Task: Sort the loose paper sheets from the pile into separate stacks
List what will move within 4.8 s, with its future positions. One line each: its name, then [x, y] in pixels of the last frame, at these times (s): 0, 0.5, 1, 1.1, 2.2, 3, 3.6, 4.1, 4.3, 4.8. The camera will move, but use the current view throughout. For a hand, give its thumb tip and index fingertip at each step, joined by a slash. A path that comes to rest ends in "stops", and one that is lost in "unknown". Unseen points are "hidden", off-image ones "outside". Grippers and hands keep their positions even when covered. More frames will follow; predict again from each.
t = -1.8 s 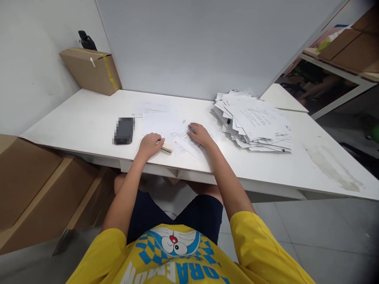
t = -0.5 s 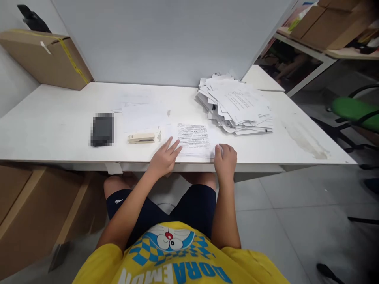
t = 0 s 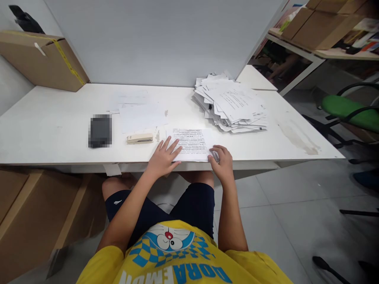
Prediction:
cream stapler: [140, 138] [140, 138] [140, 138] [140, 138] [140, 138] [142, 139] [147, 140] stops
sheets with dense text: [191, 144] [195, 159] [207, 125] [203, 129] [191, 139] [184, 145] [186, 144] [186, 143] [186, 144] [184, 146]
left hand: [180, 162]/[182, 149] [169, 164]/[184, 156] [175, 152]/[159, 130] [177, 147]/[158, 127] [166, 138]/[159, 126] [150, 141]/[155, 133] [150, 137]/[152, 134] stops
right hand: [210, 156]/[209, 152] [216, 164]/[221, 163] [217, 134]/[221, 130] [214, 134]/[219, 128] [211, 140]/[215, 136] [203, 142]/[203, 134] [204, 142]/[205, 134] [205, 141]/[205, 131] [203, 141]/[204, 132] [203, 141]/[202, 132]

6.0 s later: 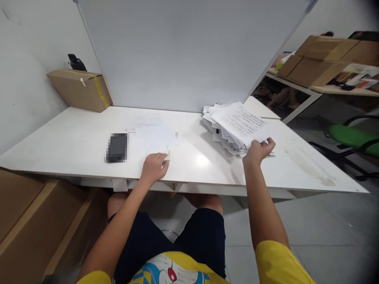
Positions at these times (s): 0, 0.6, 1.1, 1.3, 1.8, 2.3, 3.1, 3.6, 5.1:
blank white sheets: [152, 137] [152, 137] [158, 142] [165, 144] [167, 143] [185, 149] [192, 149] [193, 143] [194, 151]
left hand: [168, 160]/[168, 156] [168, 163]/[169, 159] [168, 166]/[168, 164] [169, 166]/[169, 163] [170, 166]/[170, 164] [158, 154]/[158, 160] [176, 129]/[174, 121] [185, 141]/[181, 143] [170, 150]/[163, 134]
right hand: [253, 137]/[267, 134] [188, 106]/[192, 99] [161, 131]/[164, 124] [170, 130]/[173, 126] [173, 129]/[180, 127] [193, 129]/[199, 137] [208, 120]/[202, 129] [209, 117]/[204, 123] [208, 143]/[206, 134]

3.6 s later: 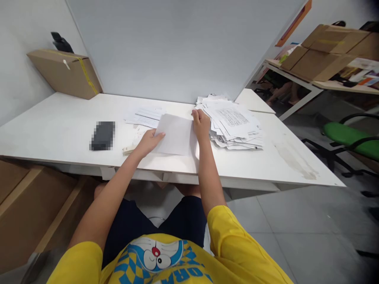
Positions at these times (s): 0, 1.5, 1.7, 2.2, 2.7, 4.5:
cream stapler: [130, 150] hidden [136, 149] [139, 149] [141, 148] [141, 154]
blank white sheets: [175, 135] [179, 144] [175, 150] [176, 150] [177, 151] hidden
left hand: [167, 133]/[165, 135] [151, 141]/[146, 125] [143, 149]/[143, 142] [144, 149]/[144, 143] [146, 150]/[149, 141] [149, 156]/[147, 151]
right hand: [194, 109]/[190, 116] [194, 136]/[193, 127] [189, 141]/[187, 134] stops

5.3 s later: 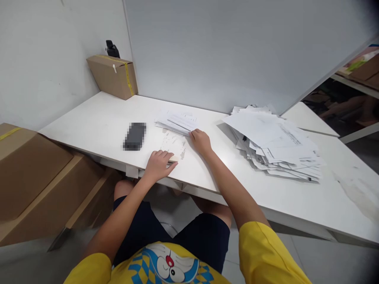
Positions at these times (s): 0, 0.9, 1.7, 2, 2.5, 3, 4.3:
form sheets with dark stripe: [179, 122] [180, 121] [195, 118] [207, 152] [221, 148] [229, 153] [225, 150]
left hand: [177, 162]/[174, 156] [176, 162]/[174, 155] [176, 160]/[173, 154] [174, 161]/[174, 154] [205, 170]/[204, 152] [207, 151]/[196, 133] [206, 154]/[202, 142]
right hand: [191, 133]/[190, 138] [190, 133]/[190, 127] [211, 131]/[208, 136] [232, 155]/[233, 157] [240, 160]/[244, 153] [245, 158]/[248, 160] [248, 153]/[240, 150]

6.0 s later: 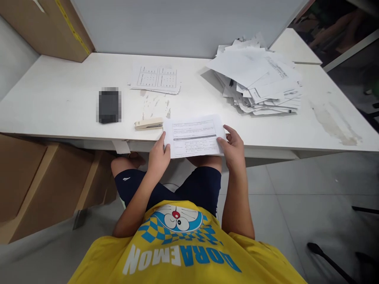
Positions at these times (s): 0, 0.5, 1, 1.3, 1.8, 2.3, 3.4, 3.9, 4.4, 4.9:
form sheets with dark stripe: [194, 136] [188, 137] [190, 138] [190, 138] [192, 139] [189, 135] [255, 72] [252, 76] stops
left hand: [168, 144]/[165, 132] [162, 144]/[156, 132] [159, 126]/[164, 120] [157, 126]/[163, 121] [158, 126]/[163, 122] [156, 127]/[162, 121] [155, 130]/[159, 121] [156, 135]/[160, 123] stops
right hand: [218, 138]/[222, 126] [213, 137]/[216, 126] [215, 138]/[218, 127] [214, 138]/[218, 126] [214, 139]/[218, 126] [214, 139]/[218, 125] [285, 79]/[301, 68] [165, 93]/[170, 80] [172, 88]/[176, 83] [179, 88]/[184, 79]

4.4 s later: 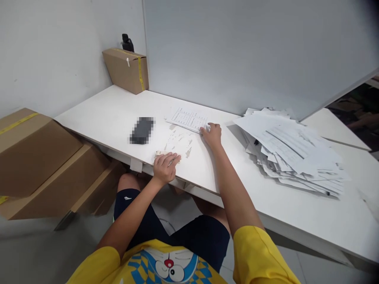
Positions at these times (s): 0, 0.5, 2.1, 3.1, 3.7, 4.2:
sheets with printed tables: [188, 118] [192, 118] [211, 109] [205, 113] [202, 119] [199, 119]
left hand: [173, 166]/[181, 156] [174, 165]/[180, 156] [169, 109]/[171, 113] [169, 107]/[171, 112] [185, 125]/[185, 128] [180, 121]/[182, 114]
right hand: [201, 128]/[206, 125] [208, 130]/[215, 124] [234, 132]/[240, 127] [221, 129]/[223, 122] [227, 121]/[224, 122] [215, 127]/[216, 121]

